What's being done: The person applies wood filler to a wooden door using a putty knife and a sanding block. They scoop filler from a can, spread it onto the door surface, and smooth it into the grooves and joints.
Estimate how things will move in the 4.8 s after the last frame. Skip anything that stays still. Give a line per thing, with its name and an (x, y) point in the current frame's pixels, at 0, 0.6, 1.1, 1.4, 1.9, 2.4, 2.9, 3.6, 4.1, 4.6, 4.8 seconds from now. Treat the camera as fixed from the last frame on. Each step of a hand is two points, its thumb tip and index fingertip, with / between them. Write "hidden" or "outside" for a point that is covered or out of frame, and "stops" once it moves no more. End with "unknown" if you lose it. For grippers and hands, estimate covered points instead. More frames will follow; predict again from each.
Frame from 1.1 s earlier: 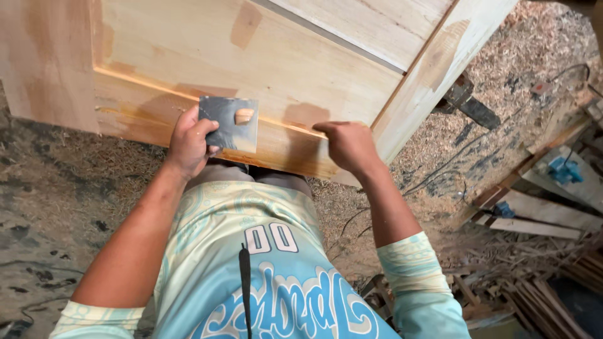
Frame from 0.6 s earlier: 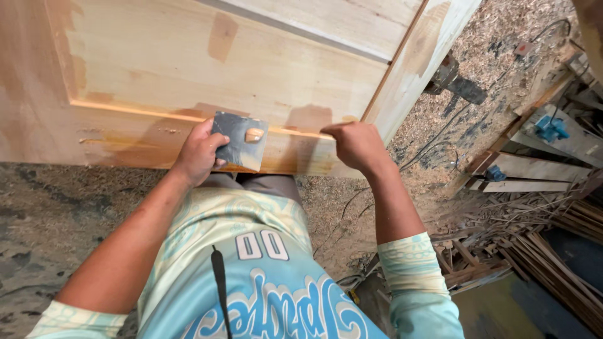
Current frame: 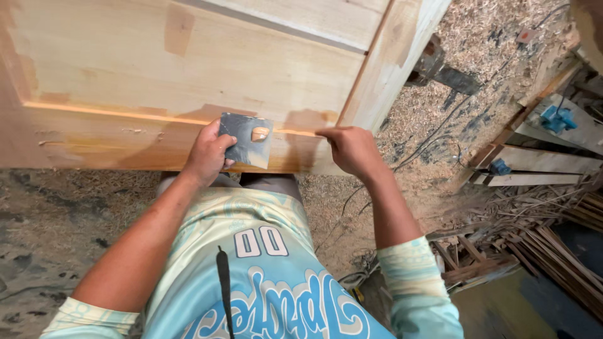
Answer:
square metal plate with a blob of filler: (246, 140) (310, 114) (276, 87) (249, 102) (239, 117) (247, 121) (286, 122) (271, 125) (179, 153) (189, 184) (205, 182)
thin rectangular metal putty blade: (322, 137) (354, 154) (342, 140) (321, 127) (323, 109) (313, 133) (340, 128) (316, 144) (190, 119) (58, 94) (134, 110)
left hand: (233, 137)/(240, 128) (300, 114)/(306, 107) (267, 91)/(270, 75) (239, 106)/(241, 92) (230, 123)/(232, 110) (237, 127)/(239, 114) (276, 131)/(274, 124) (261, 132)/(258, 125) (171, 165)/(169, 156) (188, 199)/(181, 189) (203, 196)/(197, 187)
right hand: (331, 137)/(317, 130) (357, 158)/(347, 145) (347, 144)/(335, 132) (327, 133)/(316, 123) (333, 120)/(322, 111) (323, 139)/(316, 132) (346, 138)/(347, 122) (320, 153)/(319, 135) (201, 94)/(178, 94) (81, 80)/(74, 91) (133, 96)/(140, 111)

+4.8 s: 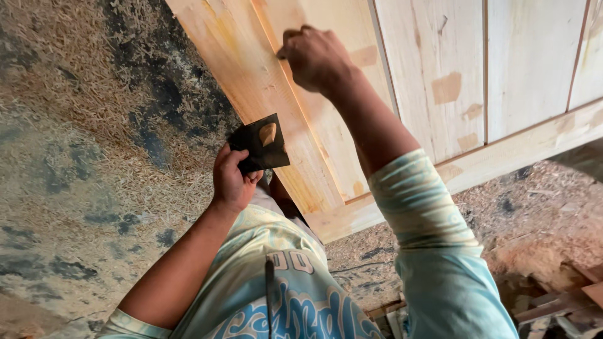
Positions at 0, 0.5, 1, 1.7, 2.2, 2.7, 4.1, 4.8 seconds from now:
square metal plate with a blob of filler: (259, 144) (288, 163) (301, 175) (308, 169) (256, 151) (259, 150) (303, 206) (310, 202)
thin rectangular metal putty blade: (282, 54) (325, 152) (350, 206) (373, 201) outside outside (355, 209) (384, 194)
left hand: (244, 151)/(247, 140) (275, 171)/(276, 158) (289, 182)/(290, 166) (294, 179)/(293, 174) (244, 162)/(245, 154) (247, 161)/(246, 153) (293, 215)/(290, 213) (299, 210)/(298, 196)
right hand: (298, 48)/(281, 58) (333, 156)/(324, 157) (352, 208)/(352, 209) (378, 206)/(371, 195) outside (284, 3)/outside (367, 206)/(351, 205) (394, 199)/(387, 186)

